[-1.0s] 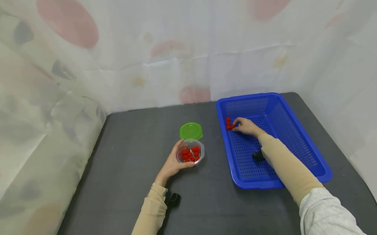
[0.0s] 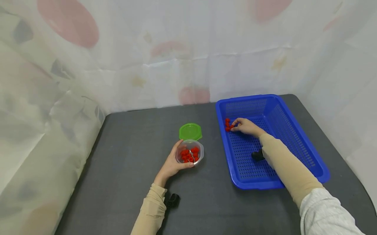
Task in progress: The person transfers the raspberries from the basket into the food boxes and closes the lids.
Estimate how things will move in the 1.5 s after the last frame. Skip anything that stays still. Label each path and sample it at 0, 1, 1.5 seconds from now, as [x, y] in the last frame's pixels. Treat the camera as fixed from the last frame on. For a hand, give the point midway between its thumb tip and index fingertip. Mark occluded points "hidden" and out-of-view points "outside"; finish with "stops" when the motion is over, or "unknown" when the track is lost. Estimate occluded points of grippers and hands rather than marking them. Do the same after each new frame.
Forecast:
red raspberry: [232, 127] [228, 116] [214, 116]
right hand: [229, 128] [224, 117] [211, 118]

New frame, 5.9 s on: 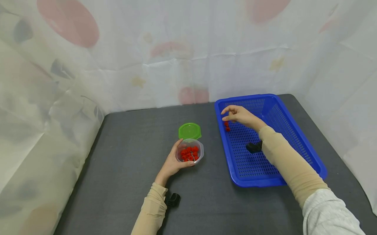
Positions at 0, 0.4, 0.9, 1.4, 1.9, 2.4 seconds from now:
right hand: [218, 117] [222, 120] [224, 126] [226, 130] stops

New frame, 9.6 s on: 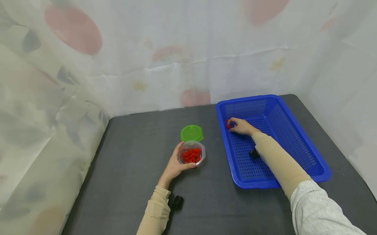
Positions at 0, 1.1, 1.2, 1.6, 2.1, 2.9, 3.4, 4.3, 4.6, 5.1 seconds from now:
red raspberry: [229, 126] [229, 118] [228, 117] [219, 116] [202, 121] [187, 137] [191, 146] hidden hidden hidden
right hand: [225, 128] [225, 121] [224, 119] [215, 118] [197, 123] [183, 139] [188, 148] [192, 152] [190, 148] [193, 132]

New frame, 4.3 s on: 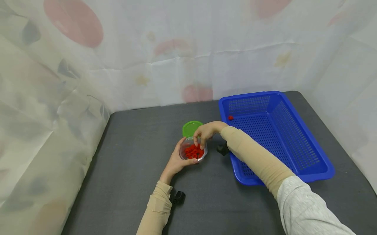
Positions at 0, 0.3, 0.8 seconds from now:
right hand: [194, 148] [192, 144] [195, 128]

